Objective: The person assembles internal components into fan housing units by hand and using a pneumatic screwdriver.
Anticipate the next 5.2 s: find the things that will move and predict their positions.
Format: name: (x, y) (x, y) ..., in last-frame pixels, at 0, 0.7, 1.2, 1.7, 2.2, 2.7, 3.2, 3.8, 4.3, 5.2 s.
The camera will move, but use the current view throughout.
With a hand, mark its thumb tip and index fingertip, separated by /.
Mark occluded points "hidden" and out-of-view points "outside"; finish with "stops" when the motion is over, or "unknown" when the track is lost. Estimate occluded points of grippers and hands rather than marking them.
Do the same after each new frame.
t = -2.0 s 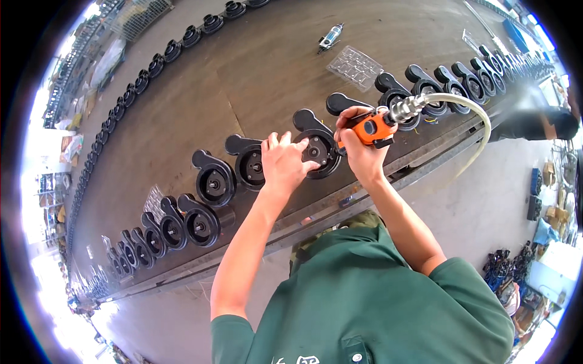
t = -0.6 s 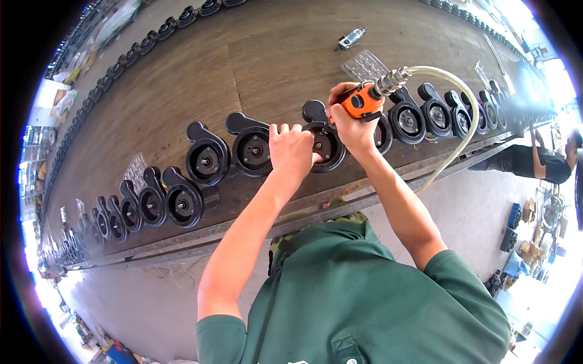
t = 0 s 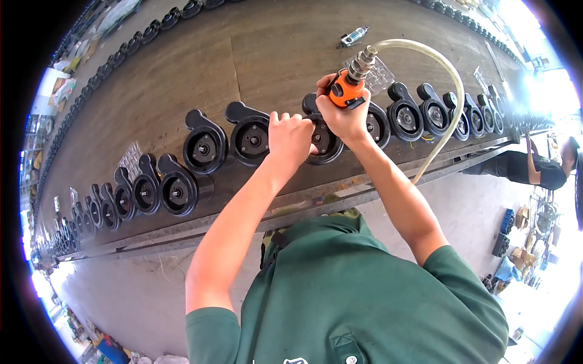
orange pneumatic screwdriver: (346, 88) (371, 114) (368, 122) (356, 133) (363, 120) (344, 99) (335, 100) (322, 100) (323, 106) (360, 88)
left hand: (312, 149)/(307, 134) (312, 149)/(307, 132) (313, 149)/(307, 134) (313, 149)/(305, 134) (319, 169)/(304, 162) (311, 145)/(304, 139) (312, 144)/(304, 143) (314, 143)/(300, 140) (313, 143)/(299, 139) (308, 143)/(299, 138)
right hand: (320, 95)/(320, 89) (340, 117)/(340, 103) (336, 125)/(337, 112) (325, 138)/(325, 125) (328, 126)/(327, 109) (314, 107)/(311, 93) (305, 112)/(303, 101) (297, 115)/(292, 106) (297, 118)/(294, 110) (335, 94)/(333, 82)

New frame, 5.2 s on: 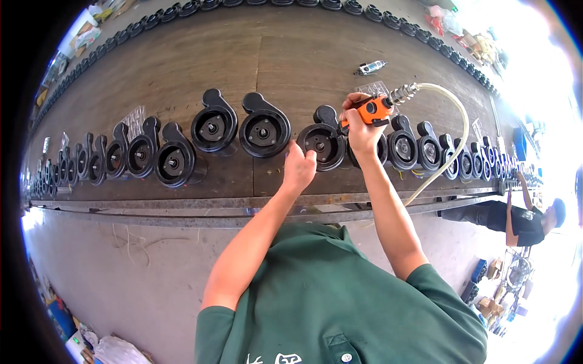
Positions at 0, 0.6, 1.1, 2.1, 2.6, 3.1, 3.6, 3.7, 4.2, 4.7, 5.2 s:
orange pneumatic screwdriver: (373, 109) (370, 114) (378, 122) (367, 150) (358, 151) (359, 174) (331, 156) (325, 153) (419, 167) (431, 169) (427, 147)
left hand: (310, 151)/(302, 145) (311, 152)/(301, 146) (310, 150)/(302, 145) (311, 153)/(302, 148) (122, 303)/(146, 284) unknown
right hand: (349, 109)/(351, 98) (343, 115)/(344, 103) (350, 118)/(352, 105) (338, 147)/(341, 137) (334, 147)/(338, 135) (336, 157)/(343, 147) (317, 162)/(322, 142) (313, 159)/(317, 134) (397, 167)/(403, 162) (409, 164)/(412, 152) (403, 142)/(404, 129)

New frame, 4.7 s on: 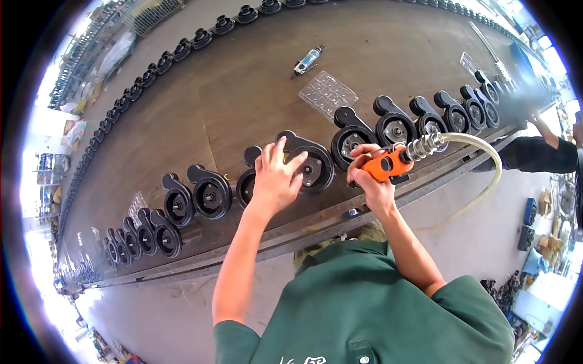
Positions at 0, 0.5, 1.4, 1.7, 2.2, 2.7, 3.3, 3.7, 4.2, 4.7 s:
orange pneumatic screwdriver: (386, 165) (367, 142) (346, 133) (345, 124) (337, 113) (324, 116) (311, 120) (340, 125) (349, 134) (350, 137)
left hand: (299, 176)/(299, 156) (310, 184)/(296, 157) (308, 183)/(297, 162) (307, 183)/(297, 168) (308, 181)/(298, 169) (308, 179)/(299, 166) (309, 178)/(300, 169) (308, 176)/(298, 167) stops
right hand: (353, 171)/(354, 154) (331, 151)/(330, 133) (314, 149)/(313, 135) (313, 140)/(312, 126) (308, 130)/(305, 116) (299, 135)/(297, 126) (291, 140)/(288, 135) (308, 144)/(303, 130) (321, 153)/(317, 139) (320, 154)/(316, 140)

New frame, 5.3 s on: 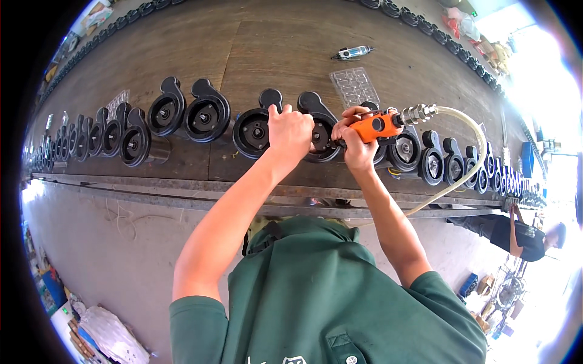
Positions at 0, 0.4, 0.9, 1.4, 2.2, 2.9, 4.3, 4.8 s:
orange pneumatic screwdriver: (376, 126) (374, 125) (375, 126) (376, 125) (369, 132) (370, 104) (354, 105) (350, 108)
left hand: (308, 147)/(304, 132) (308, 146)/(304, 133) (309, 145)/(303, 133) (309, 144)/(303, 132) (312, 142)/(307, 126) (311, 148)/(304, 145) (312, 149)/(301, 137) (313, 149)/(303, 136)
right hand: (342, 127)/(345, 114) (340, 127)/(343, 115) (341, 128)/(344, 116) (342, 126)/(345, 114) (332, 131)/(335, 120) (336, 107)/(339, 94) (320, 112)/(321, 97) (315, 116)/(316, 101)

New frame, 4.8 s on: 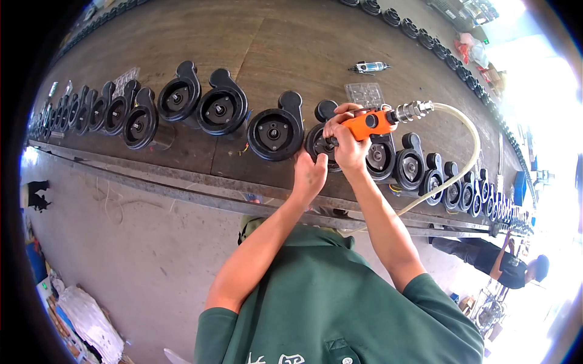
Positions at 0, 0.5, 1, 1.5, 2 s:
orange pneumatic screwdriver: (370, 124) (360, 128) (362, 126) (390, 149) (389, 154)
right hand: (335, 126)/(338, 111) (326, 130)/(329, 118) (329, 131)/(331, 118) (357, 142)/(364, 130) (357, 148)/(363, 135)

